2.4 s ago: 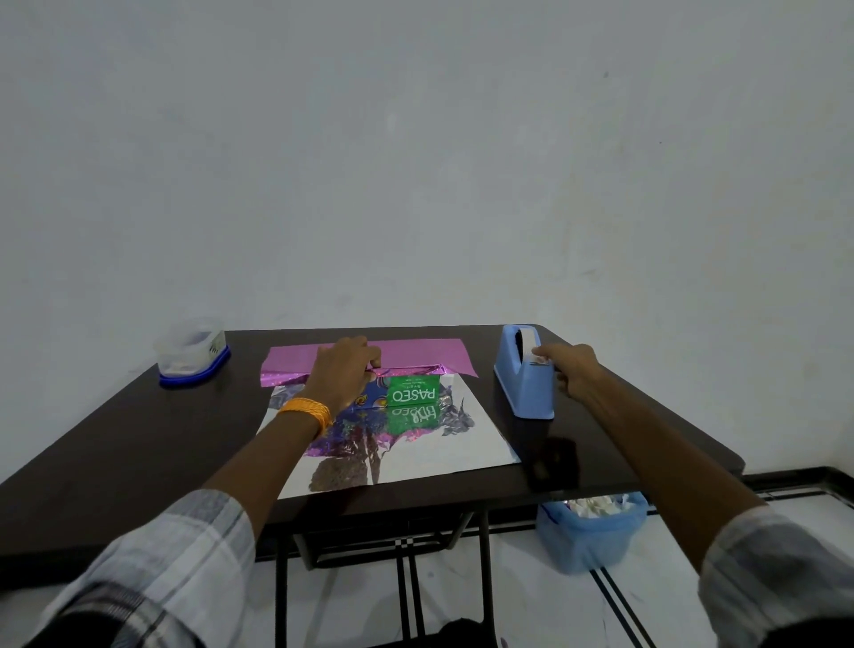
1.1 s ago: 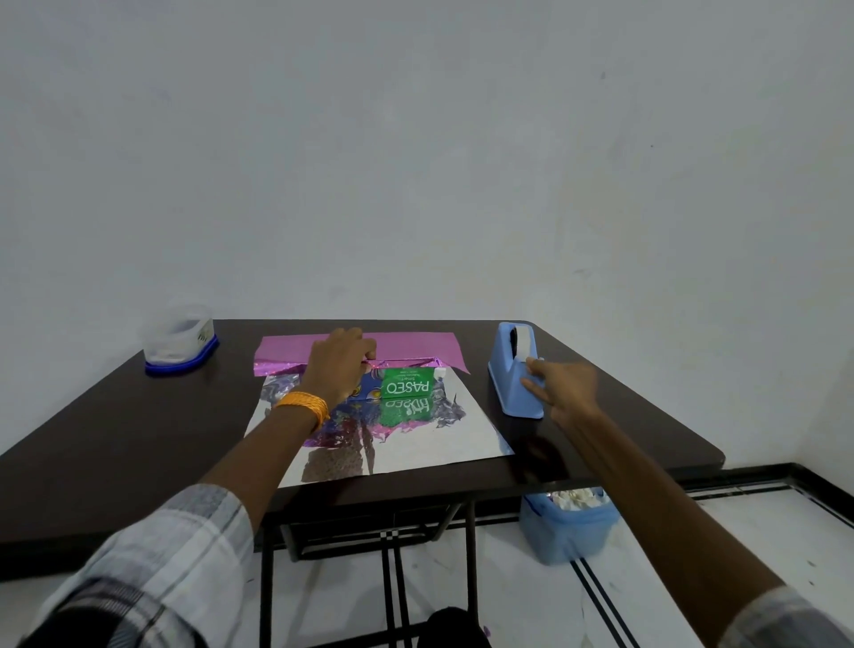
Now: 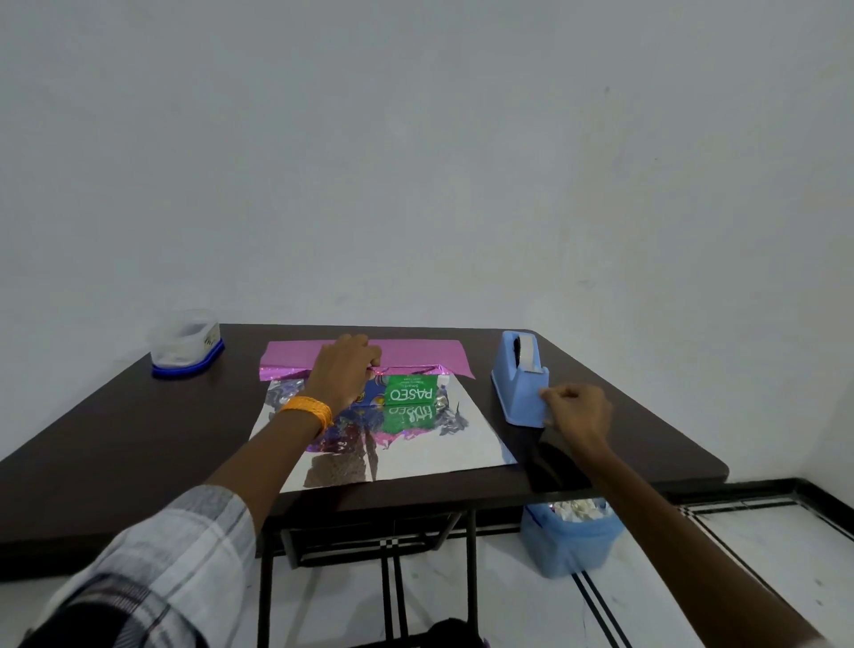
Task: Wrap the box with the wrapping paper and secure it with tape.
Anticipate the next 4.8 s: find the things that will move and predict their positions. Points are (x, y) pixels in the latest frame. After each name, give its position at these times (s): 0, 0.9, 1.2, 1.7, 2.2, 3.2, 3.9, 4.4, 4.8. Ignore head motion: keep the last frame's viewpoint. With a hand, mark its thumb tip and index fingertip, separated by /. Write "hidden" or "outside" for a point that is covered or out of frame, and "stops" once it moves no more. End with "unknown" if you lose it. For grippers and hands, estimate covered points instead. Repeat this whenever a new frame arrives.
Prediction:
piece of clear tape: (542, 389) (381, 327) (383, 332) (379, 356) (396, 343) hidden hidden hidden hidden
left hand: (368, 368)/(372, 360) (371, 366)/(370, 345) (349, 371)/(350, 365) (349, 372)/(347, 366) (349, 373)/(348, 368) (350, 372)/(347, 367) (349, 375)/(347, 370) (355, 385)/(351, 363) (337, 380)/(335, 363)
right hand: (544, 390)/(545, 405) (388, 377)/(384, 329) (388, 376)/(385, 334) (381, 352)/(381, 353) (366, 388)/(397, 343) (375, 373)/(404, 354) (371, 376)/(417, 333) (386, 384)/(419, 334) (410, 392)/(412, 359)

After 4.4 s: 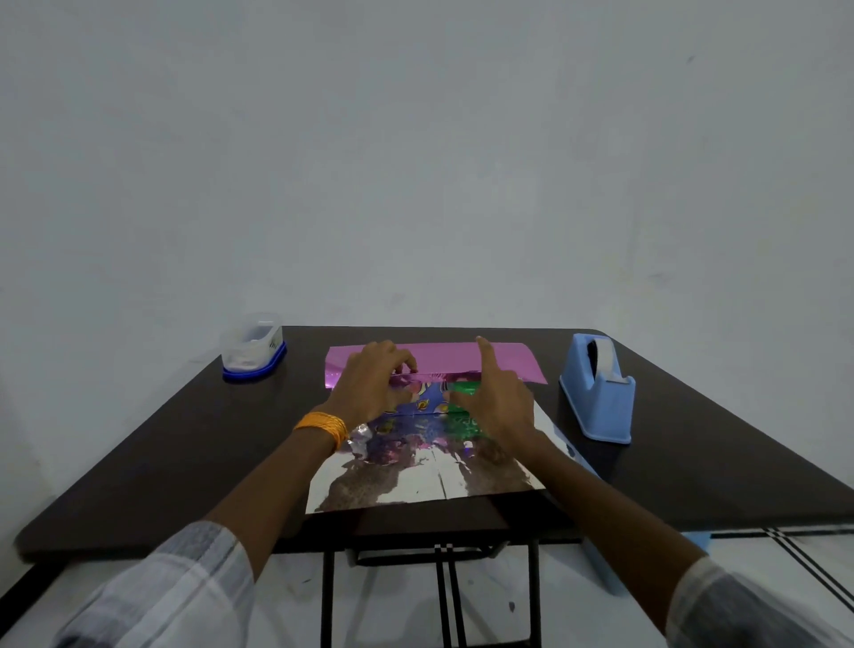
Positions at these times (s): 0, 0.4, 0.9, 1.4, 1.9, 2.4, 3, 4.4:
Paseo tissue box: (424, 398) (427, 396) (446, 395) stops
piece of clear tape: hidden hidden hidden hidden hidden (609, 375) (627, 404) (471, 376)
left hand: (418, 392)/(413, 369) (399, 386)/(396, 368) (509, 374)/(520, 366) (625, 398)/(590, 401) (623, 402)/(589, 404) (621, 404)/(592, 405) (583, 414)/(585, 383) (462, 375)/(458, 372)
right hand: (449, 391)/(483, 338) (474, 400)/(476, 364) (606, 352)/(602, 370) (618, 368)/(625, 382) (604, 373)/(611, 375) (613, 382)/(617, 392) (636, 409)/(644, 430) (490, 375)/(494, 389)

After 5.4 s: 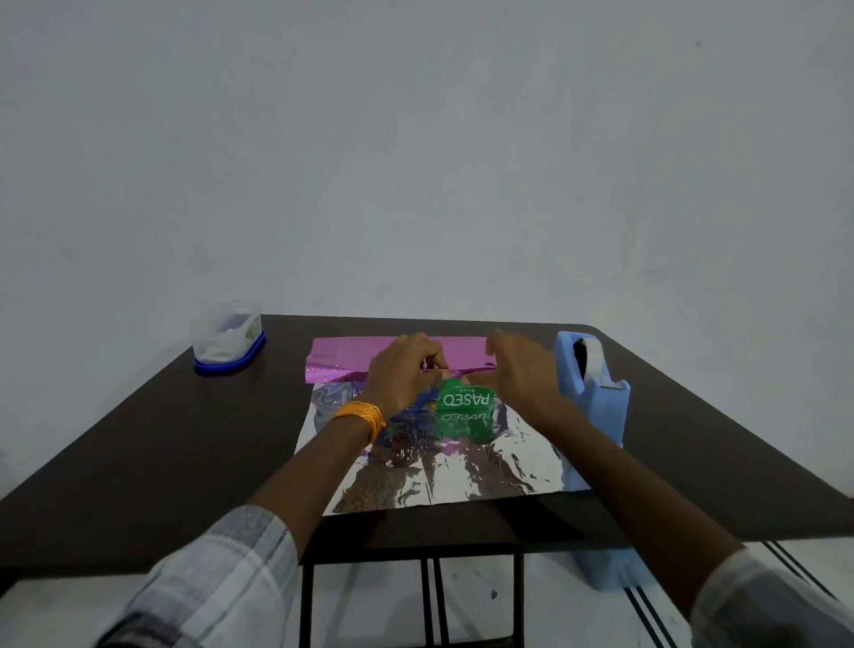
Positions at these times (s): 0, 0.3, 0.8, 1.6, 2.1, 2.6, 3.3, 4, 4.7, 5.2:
piece of clear tape: hidden hidden hidden hidden (603, 359) (604, 390) (611, 424) (394, 388) (355, 332) (363, 327)
left hand: (447, 375)/(440, 374) (448, 375)/(440, 375) (463, 371)/(453, 356) (608, 401)/(584, 400) (611, 402)/(585, 398) (613, 403)/(580, 411) (566, 415)/(570, 389) (355, 362)/(357, 354) (358, 374)/(358, 365) (351, 374)/(358, 361)
right hand: (464, 377)/(492, 355) (489, 387)/(505, 353) (594, 341)/(603, 343) (605, 383)/(607, 388) (606, 361)/(611, 371) (612, 392)/(612, 409) (610, 431)/(615, 445) (404, 387)/(395, 393) (367, 387)/(358, 325) (362, 372)/(365, 319)

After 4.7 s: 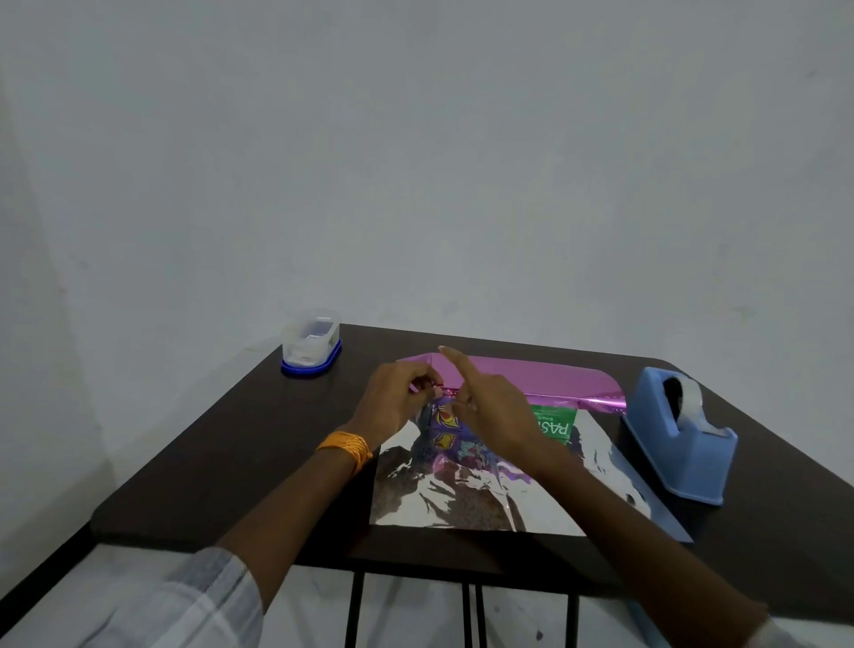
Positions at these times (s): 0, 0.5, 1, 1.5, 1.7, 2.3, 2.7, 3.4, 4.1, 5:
pink foil wrapping paper: (502, 430) (501, 430) (501, 431) (496, 429) (498, 430) (495, 427) (492, 424) (466, 426) (457, 429) (465, 431)
left hand: (440, 391)/(439, 382) (432, 391)/(438, 379) (433, 392)/(437, 381) (434, 394)/(438, 383) (451, 398)/(440, 386) (434, 367)/(432, 349) (495, 374)/(473, 363) (453, 366)/(435, 401) (423, 435)/(447, 369) (418, 360)/(421, 358)
right hand: (448, 405)/(445, 344) (442, 389)/(450, 338) (454, 391)/(459, 371) (464, 401)/(460, 381) (462, 395)/(460, 382) (529, 382)/(528, 392) (520, 389)/(518, 404) (442, 361)/(471, 391) (476, 430)/(467, 373) (492, 375)/(494, 375)

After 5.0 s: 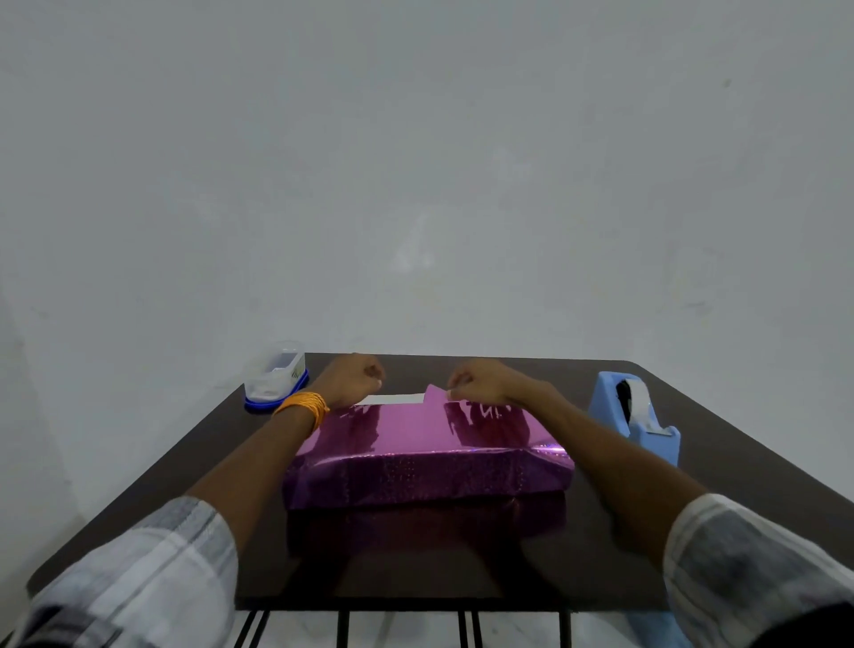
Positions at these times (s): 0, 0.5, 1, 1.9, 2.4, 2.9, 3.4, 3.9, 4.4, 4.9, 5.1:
pink foil wrapping paper: (427, 452) (422, 458) (426, 450) (428, 458) (427, 456) (432, 456) (437, 435) stops
blue tape dispenser: (635, 422) (635, 422) (635, 422) (635, 422) (635, 422) (635, 422) (635, 422) (635, 422) (635, 422) (635, 422) (614, 418)
left hand: (377, 384)/(381, 381) (367, 407)/(359, 389) (361, 402)/(358, 394) (327, 414)/(338, 411) (300, 400)/(325, 407) (431, 474)/(427, 430) (439, 441)/(438, 417) (426, 426)/(430, 409) (446, 426)/(445, 393) (444, 428)/(444, 413) (444, 428)/(443, 413)
right hand: (449, 393)/(453, 392) (450, 401)/(440, 406) (477, 374)/(471, 364) (535, 410)/(514, 411) (555, 399)/(539, 408) (452, 465)/(451, 437) (457, 440)/(455, 420) (455, 433)/(456, 410) (457, 434)/(454, 416) (519, 405)/(526, 392) (608, 415)/(641, 404)

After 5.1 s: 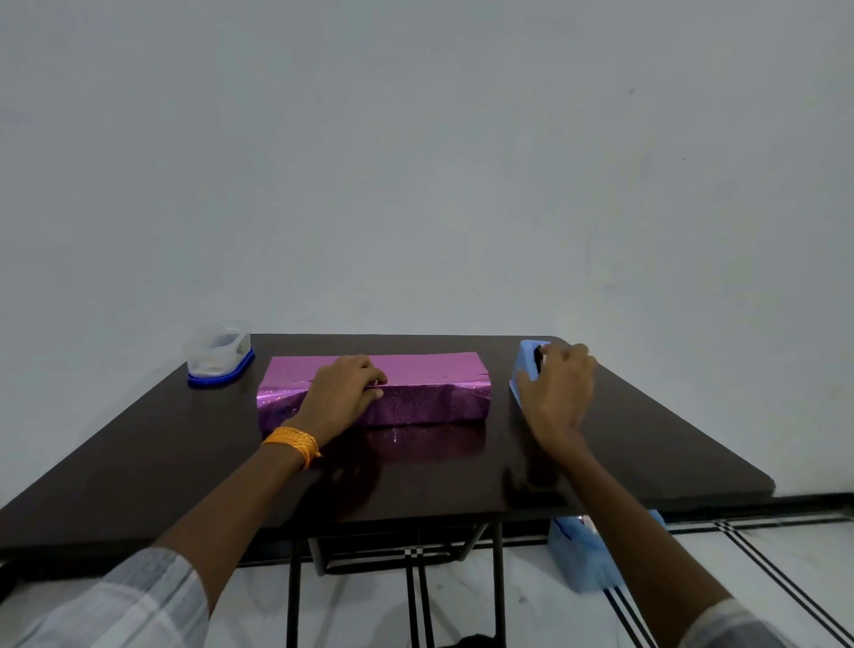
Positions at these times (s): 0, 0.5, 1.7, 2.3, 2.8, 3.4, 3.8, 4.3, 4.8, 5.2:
blue tape dispenser: (530, 377) (529, 386) (516, 389) stops
piece of clear tape: hidden hidden hidden (523, 378) (526, 386) (528, 406) (509, 384) (471, 387) (384, 351) (387, 349)
right hand: (522, 372)/(548, 362) (524, 390)/(553, 395) (526, 372)/(531, 373) (524, 381)/(530, 390) (525, 387)/(527, 405) (530, 407)/(532, 422) (510, 386)/(511, 385) (475, 390)/(475, 384) (397, 401)/(389, 357) (397, 398)/(388, 353)

